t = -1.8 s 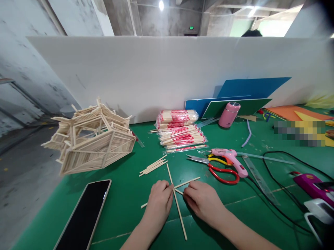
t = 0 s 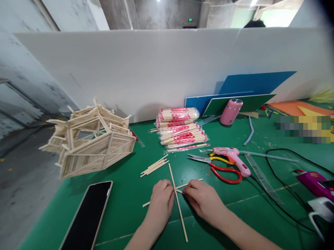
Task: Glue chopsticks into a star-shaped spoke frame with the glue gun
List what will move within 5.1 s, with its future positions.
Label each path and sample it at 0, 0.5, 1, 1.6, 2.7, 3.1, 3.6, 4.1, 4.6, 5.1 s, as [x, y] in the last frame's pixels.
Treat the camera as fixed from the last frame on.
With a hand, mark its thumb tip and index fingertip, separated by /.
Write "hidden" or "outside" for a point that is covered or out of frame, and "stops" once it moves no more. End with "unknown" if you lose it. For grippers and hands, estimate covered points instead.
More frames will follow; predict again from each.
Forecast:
left hand: [174, 190]/[176, 196] [173, 192]/[175, 198] [173, 192]/[175, 197] [175, 191]/[176, 196] [174, 191]/[176, 196] [174, 190]/[176, 197] [174, 192]/[176, 197] [174, 192]/[177, 197] [176, 191]/[179, 192] [177, 193]/[182, 191]
right hand: [188, 193]/[184, 197] [188, 195]/[183, 198] [188, 196]/[183, 199] [188, 193]/[185, 196] [188, 194]/[183, 196] [188, 194]/[184, 197] [188, 197]/[182, 198] [189, 197]/[183, 197] [193, 193]/[186, 189] [201, 181]/[194, 178]

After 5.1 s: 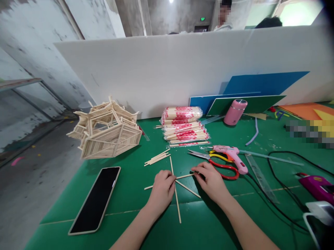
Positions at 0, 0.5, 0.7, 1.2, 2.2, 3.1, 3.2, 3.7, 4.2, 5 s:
left hand: [174, 181]/[179, 180] [174, 181]/[178, 180] [173, 182]/[178, 181] [176, 185]/[180, 185] [175, 186]/[182, 184] [177, 188]/[183, 186] [177, 188]/[183, 186] [173, 184]/[179, 181] [174, 184]/[176, 186] [174, 184]/[177, 187]
right hand: [196, 173]/[191, 170] [187, 189]/[188, 192] [187, 189]/[187, 193] [189, 191]/[189, 195] stops

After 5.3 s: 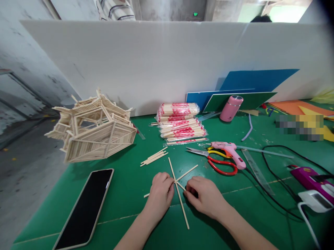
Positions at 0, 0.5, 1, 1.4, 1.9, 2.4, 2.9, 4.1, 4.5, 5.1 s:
left hand: [173, 183]/[176, 186] [174, 182]/[176, 186] [174, 182]/[177, 188] [174, 182]/[178, 188] [173, 183]/[176, 185] [174, 184]/[180, 182] [175, 183]/[181, 183] [175, 184]/[181, 183] [176, 184]/[182, 183] [183, 190]/[183, 181]
right hand: [188, 190]/[190, 193] [185, 176]/[181, 179] [184, 178]/[182, 181] [183, 178]/[181, 182] [184, 179]/[181, 179] [185, 189]/[187, 191] [185, 188]/[186, 191] [185, 187]/[186, 191] [186, 187]/[186, 191] [208, 164]/[207, 168]

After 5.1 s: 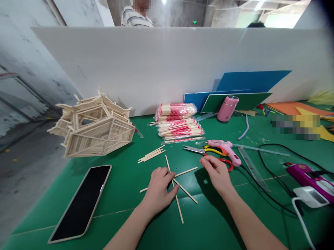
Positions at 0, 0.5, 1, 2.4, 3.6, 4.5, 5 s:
right hand: [202, 160]/[201, 164] [200, 162]/[199, 167] [198, 163]/[198, 168] [197, 164]/[197, 168] [199, 162]/[198, 166] [185, 192]/[187, 193] [185, 191]/[188, 193]

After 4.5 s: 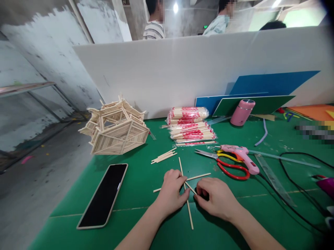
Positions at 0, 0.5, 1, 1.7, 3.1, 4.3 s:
right hand: [198, 195]/[201, 196] [198, 194]/[201, 197] [199, 193]/[201, 196] [200, 190]/[202, 193] [211, 176]/[210, 178] [208, 192]/[209, 196]

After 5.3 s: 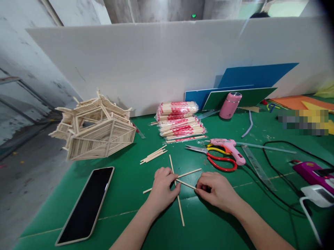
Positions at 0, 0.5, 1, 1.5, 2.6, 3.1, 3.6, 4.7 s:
left hand: [179, 182]/[181, 179] [177, 182]/[178, 174] [176, 182]/[180, 179] [176, 181]/[180, 179] [156, 203]/[164, 199] unknown
right hand: [197, 189]/[200, 193] [199, 187]/[200, 187] [194, 187]/[194, 190] [193, 186]/[194, 190] [202, 178]/[199, 181] [210, 172]/[206, 173] [202, 179]/[199, 178] [191, 186]/[191, 190]

